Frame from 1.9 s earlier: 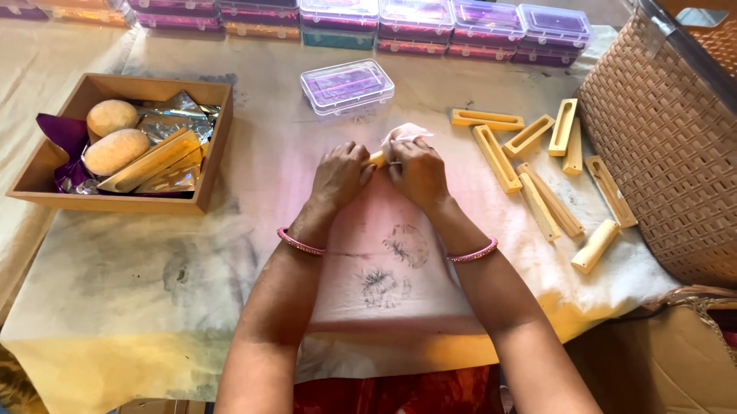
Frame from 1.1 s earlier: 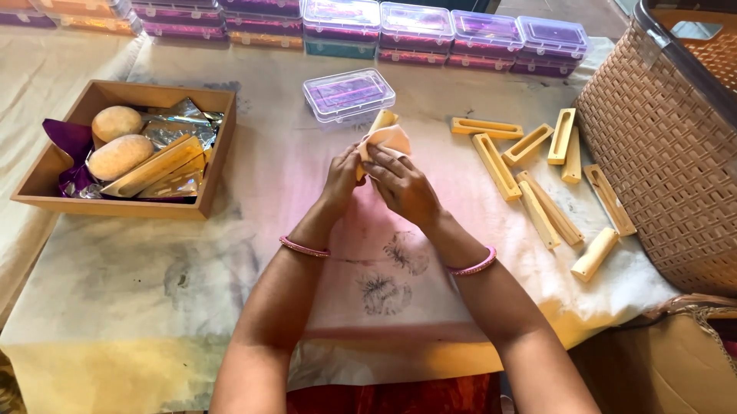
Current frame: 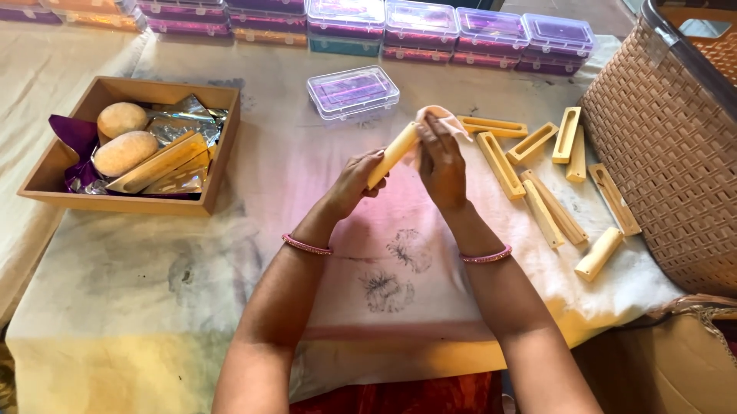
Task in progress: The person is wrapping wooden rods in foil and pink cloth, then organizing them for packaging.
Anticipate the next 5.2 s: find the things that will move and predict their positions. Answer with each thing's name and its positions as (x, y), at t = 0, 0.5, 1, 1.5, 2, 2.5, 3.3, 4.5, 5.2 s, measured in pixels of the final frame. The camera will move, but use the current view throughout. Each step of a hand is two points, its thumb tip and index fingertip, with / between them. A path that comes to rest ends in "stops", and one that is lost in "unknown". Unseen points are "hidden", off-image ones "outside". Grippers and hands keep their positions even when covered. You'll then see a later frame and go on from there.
pale pink cloth: (443, 120) (389, 147) (420, 162) (416, 122) (434, 158) (376, 137) (417, 152) (382, 144) (401, 124)
pair of slotted wooden rods: (393, 154) (375, 139) (402, 159) (391, 172) (415, 172) (375, 131) (389, 170) (392, 166) (383, 165)
left hand: (379, 154)/(394, 155) (353, 150)/(371, 153) (387, 161)/(399, 153) (388, 159)/(405, 159) (401, 173)/(410, 158) (357, 147)/(365, 126) (378, 179)/(378, 164) (365, 174)/(363, 128) (370, 179)/(367, 165)
right hand: (421, 142)/(417, 124) (382, 172)/(365, 156) (439, 136)/(421, 137) (390, 166)/(392, 146) (442, 127)/(430, 149) (367, 172)/(377, 132) (417, 162)/(416, 153) (379, 181)/(374, 151) (405, 163)/(396, 140)

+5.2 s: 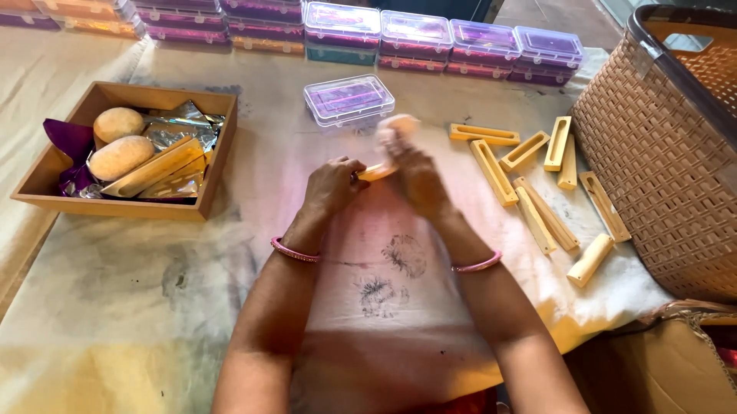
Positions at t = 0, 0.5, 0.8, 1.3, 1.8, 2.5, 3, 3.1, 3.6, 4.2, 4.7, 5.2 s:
pale pink cloth: (397, 130) (413, 144) (392, 140) (426, 146) (384, 137) (373, 157) (419, 154) (399, 150) (416, 163) (390, 168) (375, 160) (412, 155)
pair of slotted wooden rods: (379, 170) (382, 167) (377, 174) (382, 167) (396, 156) (393, 160) (397, 159) (383, 170) (386, 174) stops
left hand: (367, 184)/(363, 170) (369, 183)/(363, 170) (376, 183)/(370, 169) (367, 180)/(367, 155) (373, 161)/(390, 164) (381, 161)/(398, 156) (383, 170)/(379, 143) (374, 176)/(376, 142) (369, 190)/(363, 140) (370, 190)/(366, 139) (371, 183)/(372, 135) (371, 190)/(361, 132)
right hand: (401, 168)/(392, 146) (403, 168)/(406, 143) (396, 169)/(384, 150) (426, 158)/(421, 148) (372, 181)/(371, 147) (363, 194)/(361, 155) (440, 139)/(440, 125) (397, 160)/(396, 140) (413, 163)/(413, 151) (393, 182)/(392, 174) (380, 187)/(375, 180) (411, 170)/(408, 160)

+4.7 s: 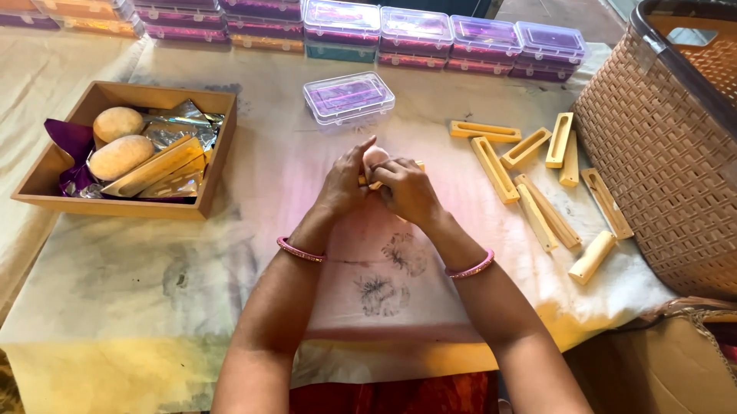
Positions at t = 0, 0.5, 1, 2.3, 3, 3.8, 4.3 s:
pale pink cloth: (375, 159) (413, 154) (413, 161) (416, 145) (399, 125) (441, 155) (381, 156)
pair of slotted wooden rods: (386, 174) (384, 177) (388, 179) (390, 173) (376, 159) (411, 165) (382, 180)
left hand: (372, 183)/(373, 135) (372, 190)/(362, 131) (376, 195)/(375, 135) (375, 187)/(381, 161) (366, 158)/(375, 148) (397, 175)/(398, 155) (385, 189)/(367, 131)
right hand: (380, 186)/(376, 180) (412, 169)/(409, 159) (414, 162)/(413, 159) (421, 164)/(416, 155) (409, 161)/(403, 144) (442, 137)/(435, 146) (383, 168)/(382, 152)

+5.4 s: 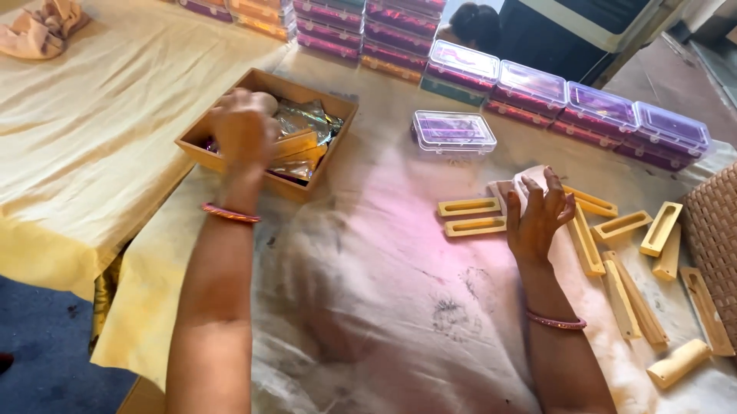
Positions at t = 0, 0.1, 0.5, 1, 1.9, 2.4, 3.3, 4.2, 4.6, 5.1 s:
pale pink cloth: (524, 184) (521, 182) (528, 180) (531, 179) (541, 183) (543, 198) stops
silver and purple foil sheet: (303, 144) (303, 144) (303, 144) (303, 144) (303, 144) (303, 144) (321, 158) (325, 152) stops
bunch of long wooden rods: (288, 147) (288, 147) (288, 147) (288, 147) (288, 147) (297, 144) (313, 141) stops
left hand: (271, 113)/(266, 99) (225, 114)/(223, 102) (236, 114)/(208, 111) (212, 107)/(204, 110) (227, 109)/(209, 87) (312, 151)/(301, 133) (308, 145)/(316, 143) (323, 145)/(318, 140) stops
right hand: (512, 194)/(525, 179) (509, 193)/(521, 178) (503, 196)/(514, 181) (500, 201)/(512, 184) (495, 207)/(507, 186) (494, 202)/(495, 184) (343, 161)/(335, 168) (337, 138)/(328, 132) (337, 142)/(335, 135) (338, 137)/(338, 131)

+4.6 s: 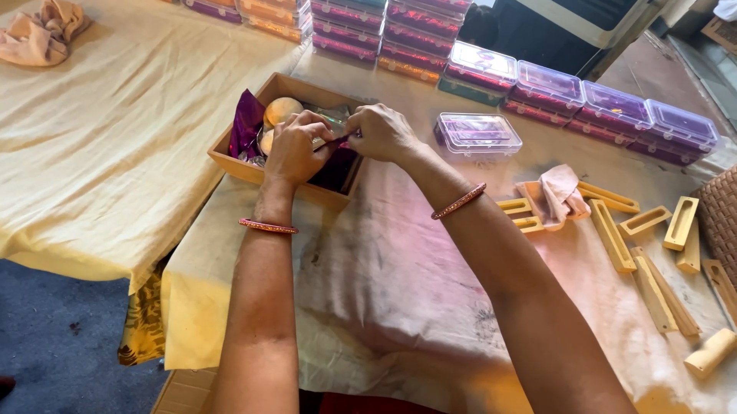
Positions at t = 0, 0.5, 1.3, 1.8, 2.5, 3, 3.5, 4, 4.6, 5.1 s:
pair of slotted wooden rods: (519, 214) (519, 214) (519, 214) (519, 214) (519, 214) (519, 214) (519, 214) (521, 231) (504, 196) (488, 219)
silver and purple foil sheet: (339, 155) (339, 154) (340, 149) (339, 129) (362, 98) (437, 157) (430, 185) (424, 187) (448, 193) (443, 202)
bunch of long wooden rods: (322, 140) (322, 140) (324, 131) (309, 107) (299, 100) (372, 133) (355, 142) stops
tan oval block: (267, 141) (267, 141) hidden hidden hidden (297, 139) stops
left hand: (336, 147)/(330, 142) (335, 146)/(332, 142) (339, 155)/(331, 137) (323, 141)/(324, 124) (312, 147)/(310, 130) (369, 136)/(367, 119) (460, 209)/(439, 193) (449, 205)/(438, 191) (492, 231)/(465, 184) (443, 234)/(442, 199)
right hand: (351, 143)/(348, 136) (352, 139)/(352, 133) (351, 129)/(348, 126) (355, 113)/(352, 111) (417, 81)/(417, 73) (500, 198)/(495, 192) (492, 244)/(504, 202) (511, 236)/(509, 228) (492, 218)/(496, 195) (480, 235)/(477, 212)

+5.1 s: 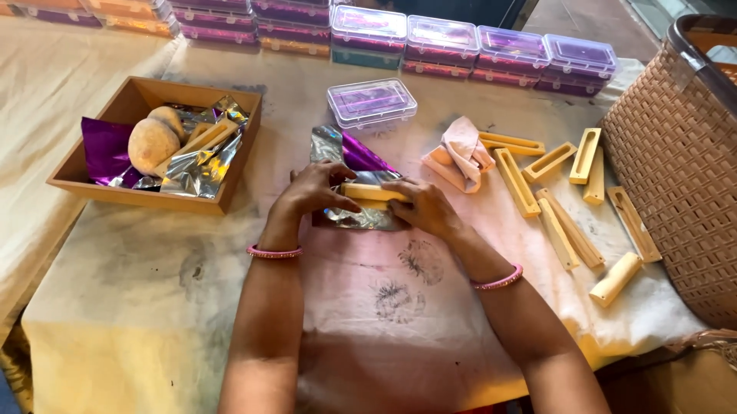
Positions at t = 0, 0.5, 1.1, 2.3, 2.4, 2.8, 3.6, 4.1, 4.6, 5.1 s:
pale pink cloth: (459, 154) (459, 154) (459, 154) (461, 143) (461, 142) (373, 166) (385, 165) (391, 160) (401, 164) (372, 173)
silver and purple foil sheet: (357, 179) (355, 188) (360, 183) (361, 180) (362, 179) (344, 169) (345, 178) (350, 178) (344, 171) (344, 171)
left hand: (356, 213)/(352, 176) (356, 194)/(349, 175) (359, 198)/(352, 180) (358, 196)/(355, 182) (359, 196)/(355, 183) (368, 197)/(362, 180) (363, 201)/(356, 181) (358, 200)/(356, 153) stops
right hand: (391, 207)/(384, 184) (374, 197)/(368, 177) (374, 198)/(385, 166) (427, 164)/(438, 153) (450, 162)/(461, 154) (367, 193)/(361, 181) (373, 191)/(373, 185) (381, 193)/(383, 186) (397, 188)/(391, 177) (356, 206)/(350, 194)

